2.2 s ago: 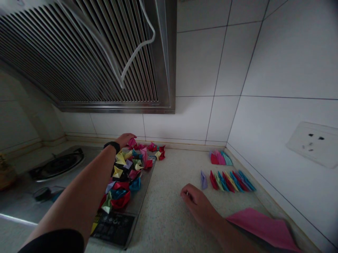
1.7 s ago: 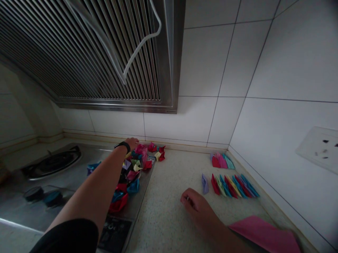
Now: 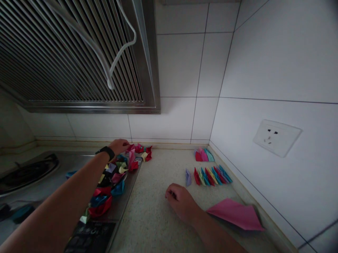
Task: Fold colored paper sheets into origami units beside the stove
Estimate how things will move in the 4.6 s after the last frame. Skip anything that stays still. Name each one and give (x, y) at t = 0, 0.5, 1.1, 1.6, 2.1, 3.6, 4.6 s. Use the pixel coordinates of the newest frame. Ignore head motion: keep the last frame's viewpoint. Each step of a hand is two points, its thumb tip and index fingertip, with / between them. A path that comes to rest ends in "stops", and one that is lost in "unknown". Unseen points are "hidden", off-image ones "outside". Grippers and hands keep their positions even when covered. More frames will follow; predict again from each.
magenta origami piece: (129, 147) (166, 191) (164, 194) (162, 198) (163, 200) stops
left hand: (130, 146)/(129, 147) (164, 189)/(165, 189) (167, 202)/(165, 195) (168, 201)/(163, 189) (169, 203)/(165, 192) (170, 205)/(167, 196) (170, 206)/(168, 198)
right hand: (168, 194)/(167, 198) (170, 194)/(167, 189) (173, 203)/(168, 191) (188, 196)/(186, 187) (191, 194)/(190, 188) (193, 193)/(194, 189) (193, 193)/(193, 189)

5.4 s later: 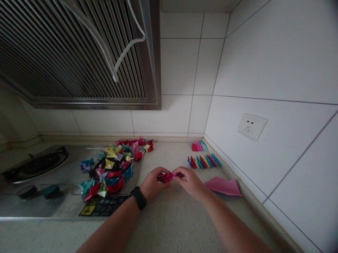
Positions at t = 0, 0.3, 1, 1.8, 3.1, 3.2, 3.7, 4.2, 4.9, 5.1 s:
left hand: (172, 186)/(169, 175) (171, 184)/(169, 174) (170, 178)/(167, 173) (169, 178)/(168, 173) (170, 178)/(168, 176) (170, 179)/(168, 177) (169, 180)/(170, 179) (167, 178)/(169, 176) (171, 180)/(171, 176) (171, 179)/(170, 178)

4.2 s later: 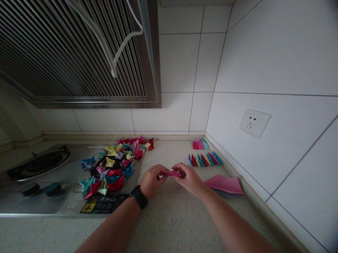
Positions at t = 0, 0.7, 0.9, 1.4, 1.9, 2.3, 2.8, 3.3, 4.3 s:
magenta origami piece: (173, 174) (169, 174) (170, 173) (171, 173) (171, 174) (170, 174) (169, 179) (170, 180) (167, 182)
left hand: (167, 176)/(169, 174) (171, 177)/(172, 174) (171, 176)/(170, 176) (171, 176)/(171, 179) (171, 176)/(171, 180) (170, 175)/(170, 180) (169, 173)/(169, 182) (170, 175)/(169, 185) (171, 174)/(170, 186)
right hand: (173, 177)/(173, 171) (174, 174)/(172, 170) (173, 176)/(172, 174) (173, 174)/(173, 178) (173, 173)/(174, 180) (174, 174)/(171, 170) (174, 180)/(172, 176) stops

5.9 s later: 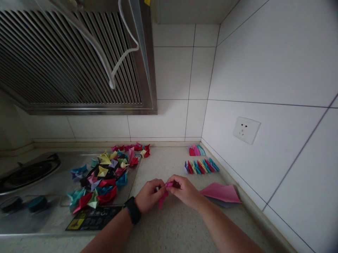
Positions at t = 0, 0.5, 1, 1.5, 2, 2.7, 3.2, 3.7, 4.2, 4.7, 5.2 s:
magenta origami piece: (165, 193) (166, 194) (167, 191) (168, 187) (171, 183) (170, 182) (168, 179) (169, 182) (168, 181) stops
left hand: (167, 188)/(166, 194) (168, 188)/(167, 196) (169, 187)/(168, 192) (168, 187)/(167, 194) (169, 189)/(166, 193) (167, 187)/(166, 192) (164, 181)/(164, 187) (166, 183)/(166, 183) (165, 182)/(166, 182) (162, 178)/(165, 177) (163, 180)/(165, 176)
right hand: (167, 189)/(167, 187) (168, 187)/(169, 189) (171, 181)/(172, 185) (173, 180)/(172, 185) (176, 176)/(175, 182) (175, 176)/(173, 181) (175, 178)/(173, 175) (174, 181)/(171, 179) (173, 180)/(171, 180) (176, 175)/(171, 176) (176, 177)/(171, 176)

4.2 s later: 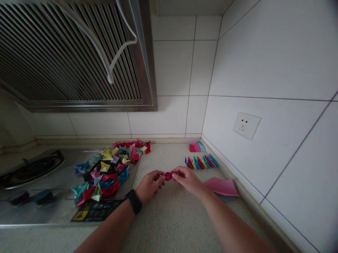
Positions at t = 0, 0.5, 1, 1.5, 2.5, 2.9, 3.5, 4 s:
left hand: (165, 177)/(167, 176) (162, 173)/(165, 172) (163, 174)/(165, 171) (164, 177)/(167, 169) (164, 177)/(167, 171) (164, 177)/(167, 172) (164, 177)/(168, 173) (167, 180)/(166, 182)

